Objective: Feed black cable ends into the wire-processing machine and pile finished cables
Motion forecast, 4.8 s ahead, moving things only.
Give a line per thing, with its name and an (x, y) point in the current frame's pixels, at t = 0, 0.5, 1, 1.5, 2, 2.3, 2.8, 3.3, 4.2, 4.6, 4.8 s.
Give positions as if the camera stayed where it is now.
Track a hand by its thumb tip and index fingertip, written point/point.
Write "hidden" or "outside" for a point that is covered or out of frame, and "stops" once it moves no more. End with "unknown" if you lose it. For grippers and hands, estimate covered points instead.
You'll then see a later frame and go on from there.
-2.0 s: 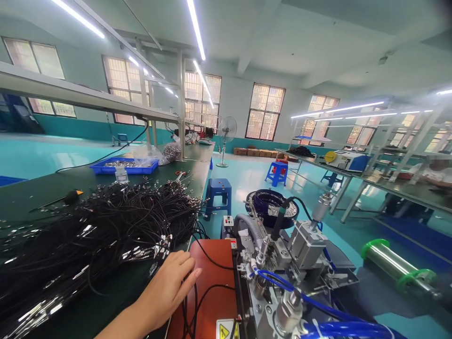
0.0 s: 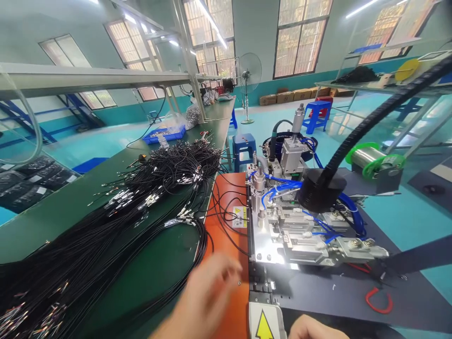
black cable with stripped end: hidden hidden hidden (210, 310) (220, 310) (221, 308) (223, 310) (220, 309) (216, 306) stops
left hand: (216, 229)/(222, 228) (197, 199)/(191, 194) (203, 219)/(203, 213) (276, 322)/(274, 333) (294, 305)/(292, 317) (294, 307)/(290, 292) (289, 301)/(295, 296) (285, 308)/(283, 296) (285, 304)/(281, 322) (287, 310)/(281, 330) (287, 313)/(280, 333)

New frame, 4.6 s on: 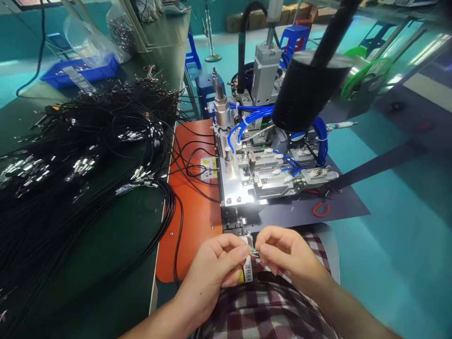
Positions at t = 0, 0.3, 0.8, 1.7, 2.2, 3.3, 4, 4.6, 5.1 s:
black cable with stripped end: (176, 266) (176, 265) (178, 265) (159, 261) (162, 271) (167, 268) (168, 266) stops
left hand: (252, 244)/(247, 261) (252, 246)/(246, 263) (259, 256)/(249, 269) (253, 254)/(242, 263) (259, 263)/(244, 270) (243, 231)/(238, 243) (247, 236)/(240, 244) (243, 234)/(236, 242) (247, 235)/(242, 243)
right hand: (255, 246)/(258, 253) (253, 251)/(257, 259) (256, 254)/(262, 261) (257, 256)/(255, 264) (263, 263)/(258, 269) (247, 237)/(250, 248) (246, 237)/(250, 247) (241, 233)/(243, 241) (244, 231)/(249, 241)

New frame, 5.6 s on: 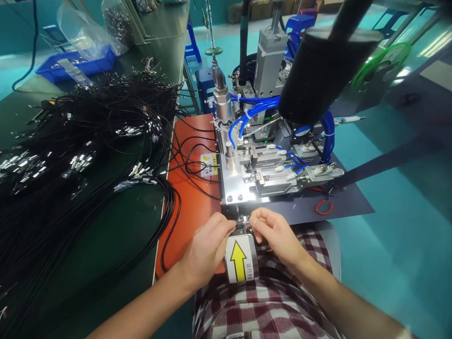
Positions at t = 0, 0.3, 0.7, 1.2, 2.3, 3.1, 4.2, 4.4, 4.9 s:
left hand: (230, 230)/(239, 228) (234, 230)/(241, 221) (233, 229)/(242, 222) (233, 229)/(241, 222) (234, 230)/(241, 220) (233, 230)/(241, 222) (227, 237)/(242, 222) (229, 239)/(244, 225) (232, 233)/(243, 222)

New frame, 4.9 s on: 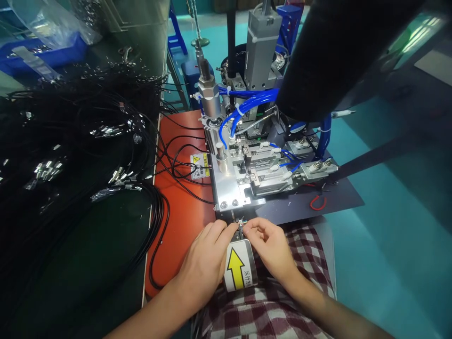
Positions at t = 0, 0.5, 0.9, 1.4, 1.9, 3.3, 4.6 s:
black cable with stripped end: (150, 271) (151, 272) (150, 274) (151, 272) (151, 283) (152, 276) (154, 276)
left hand: (228, 241)/(239, 227) (228, 240)/(238, 227) (226, 241)/(238, 227) (225, 241)/(238, 227) (204, 259)/(222, 231) (227, 244)/(239, 224) (223, 241)/(239, 224)
right hand: (244, 227)/(245, 232) (246, 221)/(248, 228) (243, 216)/(245, 222) (242, 218)/(249, 229) (243, 218)/(247, 229) stops

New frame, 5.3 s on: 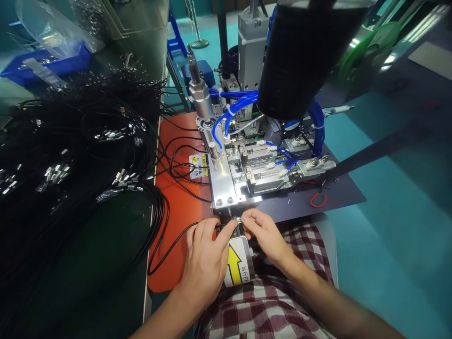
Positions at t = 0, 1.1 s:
black cable with stripped end: (153, 271) (164, 232)
left hand: (221, 240)/(235, 222) (185, 251)/(201, 230)

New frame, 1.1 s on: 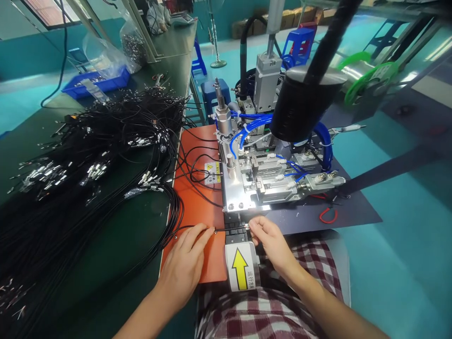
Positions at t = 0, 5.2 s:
black cable with stripped end: (181, 229) (183, 210)
left hand: (197, 249)/(213, 231) (135, 282)/(150, 263)

